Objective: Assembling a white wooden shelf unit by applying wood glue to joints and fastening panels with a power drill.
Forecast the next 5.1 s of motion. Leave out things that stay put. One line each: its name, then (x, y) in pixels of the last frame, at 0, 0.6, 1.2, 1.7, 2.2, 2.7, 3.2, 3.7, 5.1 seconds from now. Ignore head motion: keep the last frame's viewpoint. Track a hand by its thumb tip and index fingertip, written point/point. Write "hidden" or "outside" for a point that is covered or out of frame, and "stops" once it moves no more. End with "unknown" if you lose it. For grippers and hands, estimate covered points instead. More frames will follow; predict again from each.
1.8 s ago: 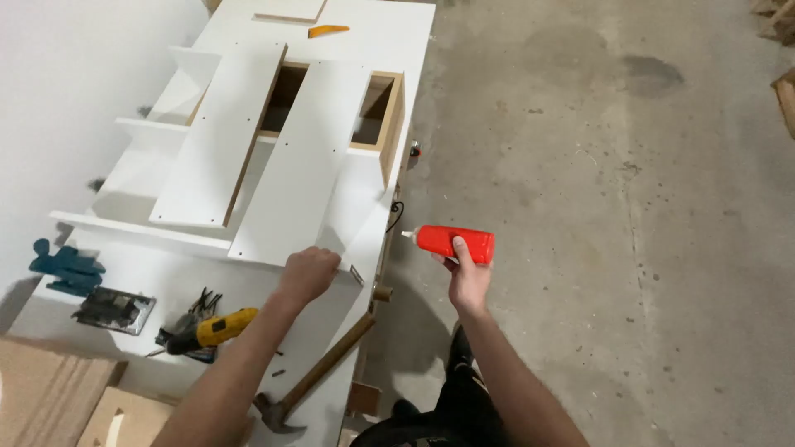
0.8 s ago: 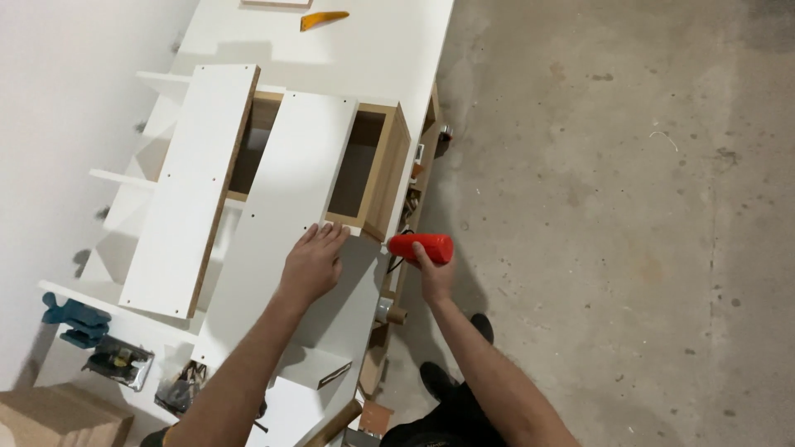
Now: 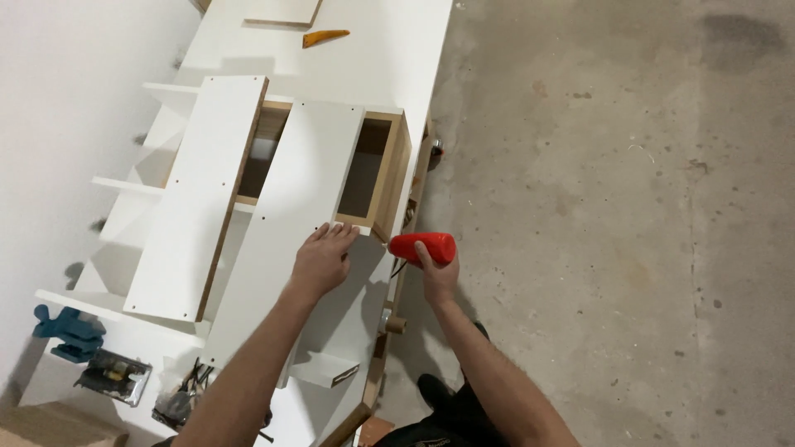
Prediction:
red glue bottle: (421, 247) (418, 243) (423, 236) (470, 162) (454, 132) (450, 132) (448, 126) (448, 107) (377, 58)
left hand: (344, 256)/(357, 229) (344, 254)/(358, 228) (345, 251)/(359, 226) (360, 197)/(367, 191) (374, 143)/(382, 123) (374, 140)/(384, 120) (375, 142)/(386, 122) (376, 140)/(387, 120) (392, 133)/(381, 117)
right hand: (417, 245)/(433, 244) (413, 238)/(429, 237) (417, 233)/(436, 227) (465, 158)/(479, 157) (448, 128)/(461, 132) (445, 128)/(459, 132) (441, 122)/(455, 125) (441, 101)/(456, 105) (372, 54)/(370, 73)

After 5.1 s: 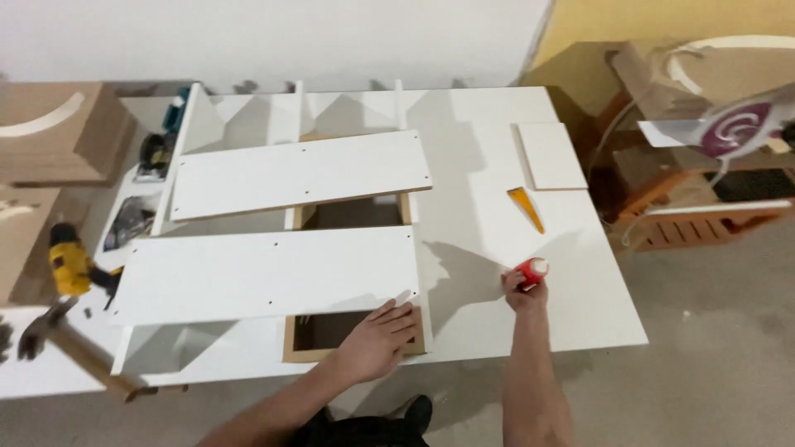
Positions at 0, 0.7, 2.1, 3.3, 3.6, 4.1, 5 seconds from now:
long white panel with drilled holes: (271, 273) (271, 273) (272, 322) outside (156, 399) outside (298, 405)
left hand: (405, 347)/(419, 328) (102, 348)/(98, 339) (66, 347)/(62, 327) outside outside outside/(73, 427) (167, 432)/(164, 395)
right hand: (532, 268)/(512, 271) (456, 312)/(461, 313) (466, 299)/(481, 281) (431, 406)/(420, 392) outside/(473, 434) (439, 444)/(440, 426) (442, 388)/(428, 377)

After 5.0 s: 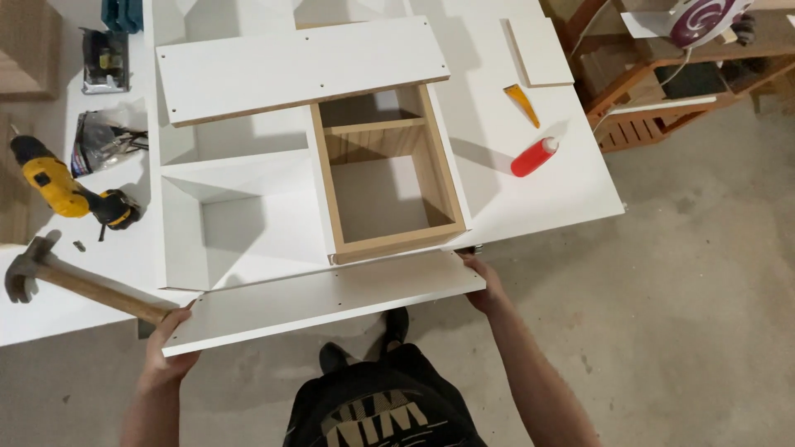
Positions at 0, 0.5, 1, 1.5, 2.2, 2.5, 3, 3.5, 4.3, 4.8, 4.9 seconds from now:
long white panel with drilled holes: (333, 298) (329, 294) (334, 280) (323, 279) (321, 270) stops
left hand: (202, 343)/(188, 311) (184, 308)/(200, 295) (206, 310)/(191, 303) (183, 297)/(192, 292) (187, 297)/(196, 298) (184, 291)/(181, 288) (181, 291)/(189, 284) (200, 303)/(193, 308) (198, 299)/(191, 307) (194, 292)/(188, 296) (197, 293)/(187, 295)
right hand: (464, 263)/(448, 258) (461, 255)/(452, 255) (454, 251)/(451, 245) (458, 243)/(451, 242) (457, 238)/(449, 232) (459, 225)/(448, 224) (465, 230)/(454, 229) (439, 256)/(446, 249) (445, 251)/(449, 250) stops

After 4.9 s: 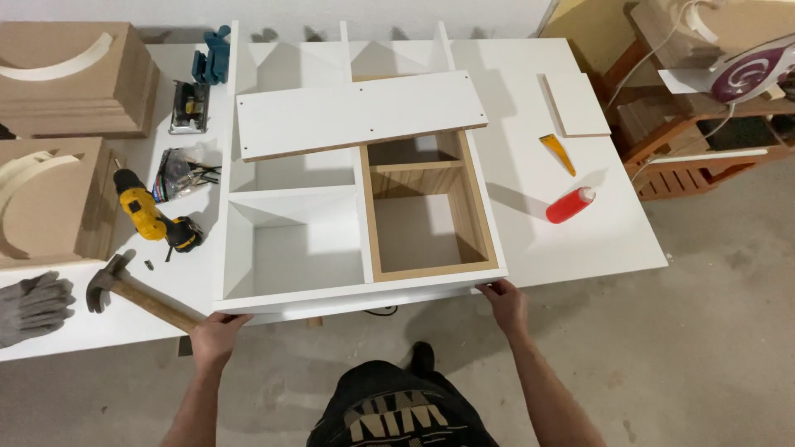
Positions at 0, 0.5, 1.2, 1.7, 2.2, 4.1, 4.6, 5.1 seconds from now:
black and grey striped cloth: (793, 84) (793, 84) (793, 84) (793, 84) (793, 84) (793, 84) outside (615, 259)
left hand: (250, 315)/(239, 316) (252, 309)/(239, 310) (234, 323)/(226, 328) (348, 349)/(345, 344) (420, 387)/(395, 297) unknown
right hand: (479, 287)/(484, 289) (479, 281)/(486, 275) (511, 296)/(487, 296) (395, 324)/(406, 350) (398, 279)/(370, 259) outside outside (618, 249)/(608, 251)

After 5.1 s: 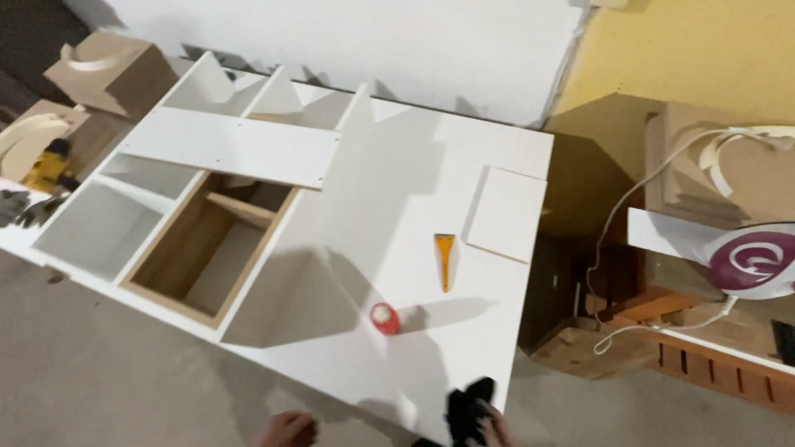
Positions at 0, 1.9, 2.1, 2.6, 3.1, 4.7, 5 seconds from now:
black and grey striped cloth: (471, 410) (433, 363) stops
yellow and black cordless drill: (50, 168) (50, 168) (50, 168) (50, 168) (50, 168) (1, 369) outside
claw hammer with wooden handle: (29, 225) (29, 225) (29, 225) (29, 225) (14, 208) outside outside
left hand: (310, 414)/(316, 423) (108, 411)/(92, 437) (53, 404)/(55, 408) (36, 311)/(25, 325) (37, 278)/(46, 256) (98, 195)/(98, 198) (27, 184)/(43, 176)
right hand: (480, 400)/(463, 395) (252, 404)/(254, 412) (108, 365)/(92, 387) outside (16, 201)/(32, 188) outside outside/(4, 436)

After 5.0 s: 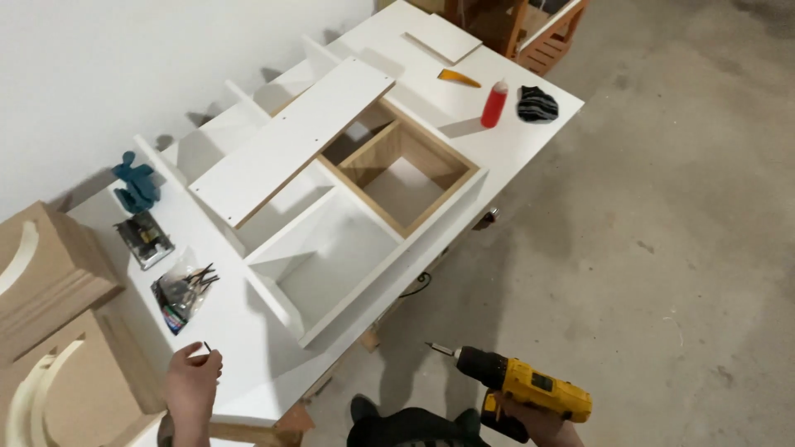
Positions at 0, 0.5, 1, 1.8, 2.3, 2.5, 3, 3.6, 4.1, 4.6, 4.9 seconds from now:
yellow and black cordless drill: (528, 385) (595, 355) (584, 298) (541, 253) (534, 248) (531, 249) (536, 244) (534, 247) (538, 243) (542, 237) (547, 243)
small dark screw: (209, 349) (490, 297) (495, 223) (486, 195) (481, 190) (485, 186) (480, 193) (477, 196) (480, 193) (483, 189) (486, 200)
left hand: (217, 355)/(206, 349) (484, 295)/(481, 284) (491, 222)/(490, 215) (496, 198)/(496, 202) (489, 194)/(488, 198) (494, 192)/(496, 199) (485, 164)/(481, 171) (479, 166)/(475, 174) (475, 189)/(467, 179) stops
right hand: (501, 392)/(510, 386) (558, 358)/(569, 354) (550, 293)/(560, 294) (524, 250)/(525, 253) (517, 245)/(520, 258) (515, 245)/(520, 258) (517, 243)/(515, 242) (515, 243)/(512, 241) (518, 240)/(514, 237) (519, 232)/(516, 251) (522, 243)/(516, 241)

